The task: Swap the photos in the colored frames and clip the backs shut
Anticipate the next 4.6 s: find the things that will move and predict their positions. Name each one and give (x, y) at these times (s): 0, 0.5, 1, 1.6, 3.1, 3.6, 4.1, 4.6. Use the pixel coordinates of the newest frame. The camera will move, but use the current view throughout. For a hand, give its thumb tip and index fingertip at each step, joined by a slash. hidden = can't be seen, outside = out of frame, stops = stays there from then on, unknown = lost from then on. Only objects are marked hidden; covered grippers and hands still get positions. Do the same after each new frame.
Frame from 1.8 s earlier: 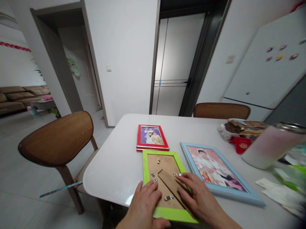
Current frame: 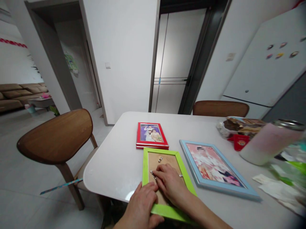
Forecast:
green picture frame: (166, 182) (166, 183) (166, 183) (190, 167) (213, 164) stops
larger red picture frame: (152, 134) (152, 134) (152, 134) (152, 134) (150, 150) (158, 182) stops
purple wedding photo: (152, 134) (152, 134) (152, 134) (152, 134) (150, 148) hidden hidden hidden
left hand: (161, 223)/(160, 204) (160, 225)/(159, 206) (164, 225)/(161, 198) (195, 197)/(183, 183) (141, 157)/(140, 152) (178, 224)/(186, 203) (157, 220)/(152, 184) outside/(153, 200)
right hand: (158, 178)/(153, 176) (159, 165)/(156, 164) (160, 152)/(160, 154) (188, 174)/(179, 166) (151, 169)/(148, 159) (178, 173)/(178, 158) (176, 179)/(170, 170) (166, 166)/(162, 163)

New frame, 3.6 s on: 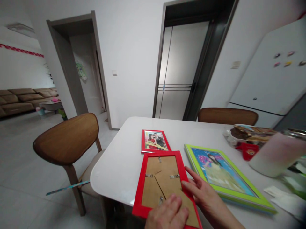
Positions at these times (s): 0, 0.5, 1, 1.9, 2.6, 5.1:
brown backing board of larger red frame: (164, 186) (163, 187) (163, 187) (161, 188) (162, 184) (119, 176)
left hand: outside/(192, 208) (163, 226)/(157, 188) outside/(158, 205) outside/(157, 208) outside/(158, 198) (124, 198)/(122, 178)
right hand: (183, 178)/(183, 164) (181, 186)/(175, 177) (171, 172)/(166, 168) (153, 177)/(149, 176) (169, 195)/(163, 182) unknown

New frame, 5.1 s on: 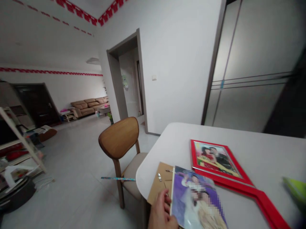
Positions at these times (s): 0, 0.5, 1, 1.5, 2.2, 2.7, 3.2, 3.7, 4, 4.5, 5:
larger red picture frame: (234, 207) (234, 207) (234, 207) (234, 207) (234, 207) (234, 207) (234, 207) (234, 207) (234, 207) (234, 207) (242, 216)
brown backing board of larger red frame: (161, 181) (161, 181) (161, 181) (161, 181) (161, 181) (161, 181) (171, 190) (170, 188) (211, 205) (232, 218) (228, 214)
purple wedding photo: (197, 200) (201, 204) (229, 200) outside outside (246, 226) (246, 224) (244, 226) (244, 226) hidden hidden
left hand: (175, 216)/(170, 190) outside/(200, 209) (217, 204)/(208, 185) outside/(232, 224) outside outside (159, 213)/(166, 191) (160, 204)/(160, 187) outside/(200, 210) outside outside

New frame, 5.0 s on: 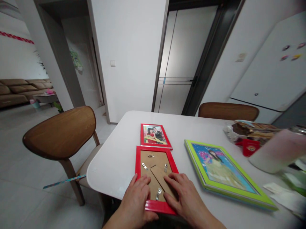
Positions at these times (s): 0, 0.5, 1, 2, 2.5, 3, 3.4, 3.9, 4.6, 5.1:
larger red picture frame: (158, 178) (160, 180) (160, 179) (157, 181) (158, 181) (176, 168) (220, 162) (224, 165) (224, 168) (224, 168)
purple wedding photo: hidden hidden hidden hidden hidden (169, 164) (217, 160) (223, 163) (225, 166) (225, 166)
smaller red picture frame: (155, 136) (155, 136) (155, 136) (155, 136) (155, 136) (155, 136) (155, 136) (155, 136) (159, 170) (148, 159)
photo of couple in red dress and dark suit: (155, 135) (155, 135) (155, 135) (155, 135) (155, 135) (155, 135) (155, 135) (155, 135) (159, 167) hidden
left hand: (157, 227)/(152, 200) (159, 225)/(153, 199) (159, 225)/(152, 200) (158, 227)/(152, 201) outside/(154, 199) (176, 214)/(166, 202) (216, 184)/(193, 154) (206, 174)/(199, 157) (173, 220)/(165, 188) (147, 185)/(138, 167)
right hand: (167, 193)/(164, 178) (173, 174)/(168, 174) (165, 208)/(154, 200) (151, 163)/(147, 159) (153, 150)/(153, 153) (170, 178)/(159, 174) (233, 160)/(228, 151) (247, 164)/(245, 157) (178, 169)/(175, 159) (171, 176)/(168, 160)

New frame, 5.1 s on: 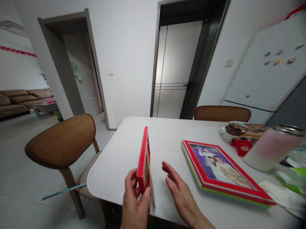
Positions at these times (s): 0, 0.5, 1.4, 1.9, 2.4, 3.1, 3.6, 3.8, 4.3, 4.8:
smaller red picture frame: (145, 162) (152, 172) (156, 176) (156, 177) (155, 177) (156, 175) (155, 176) (157, 177) (157, 176) (160, 175)
brown backing board of smaller red frame: (149, 170) (149, 170) (152, 173) (154, 174) (153, 174) (153, 173) (152, 173) (152, 170) (119, 169) (115, 170)
left hand: (144, 186)/(136, 170) (137, 198)/(134, 180) (147, 207)/(148, 194) (147, 207)/(147, 195) (148, 207)/(148, 195) (150, 207)/(150, 195) (149, 208)/(150, 191) (148, 191)/(145, 173) (110, 169)/(108, 161) (124, 173)/(122, 160)
right hand: (167, 177)/(164, 162) (157, 201)/(150, 190) (151, 191)/(147, 194) (167, 171)/(162, 172) (155, 167)/(151, 165) (151, 156)/(151, 155) (157, 182)/(155, 170) (159, 175)/(156, 166) (169, 170)/(169, 162) (174, 168)/(174, 155)

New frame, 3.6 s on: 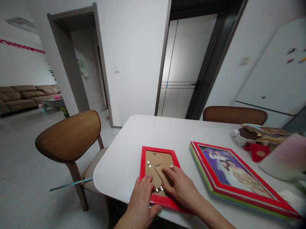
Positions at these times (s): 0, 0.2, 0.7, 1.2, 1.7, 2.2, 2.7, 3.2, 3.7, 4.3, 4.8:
smaller red picture frame: (163, 177) (165, 178) (165, 177) (168, 176) (171, 176) (169, 178) stops
brown backing board of smaller red frame: (162, 174) (164, 172) (127, 167) (123, 169) (119, 168) stops
photo of couple in red dress and dark suit: hidden hidden (164, 174) (167, 173) (151, 160) (139, 170) (139, 170) (141, 168) (171, 171) (168, 172) (165, 174)
left hand: (157, 209)/(157, 192) (156, 192)/(152, 173) (117, 166)/(114, 158) (130, 171)/(129, 158) (150, 172)/(152, 158) (126, 177)/(125, 167) (127, 179)/(128, 169) (146, 191)/(150, 171) (152, 173)/(146, 160) (156, 192)/(155, 174) (160, 199)/(156, 176)
right hand: (164, 183)/(162, 171) (168, 176)/(164, 167) (178, 172)/(177, 163) (183, 170)/(182, 156) (180, 166)/(183, 154) (182, 171)/(182, 162) (171, 170)/(169, 160) (150, 162)/(147, 159) (178, 167)/(172, 157) (175, 164)/(169, 157) (174, 165)/(174, 161)

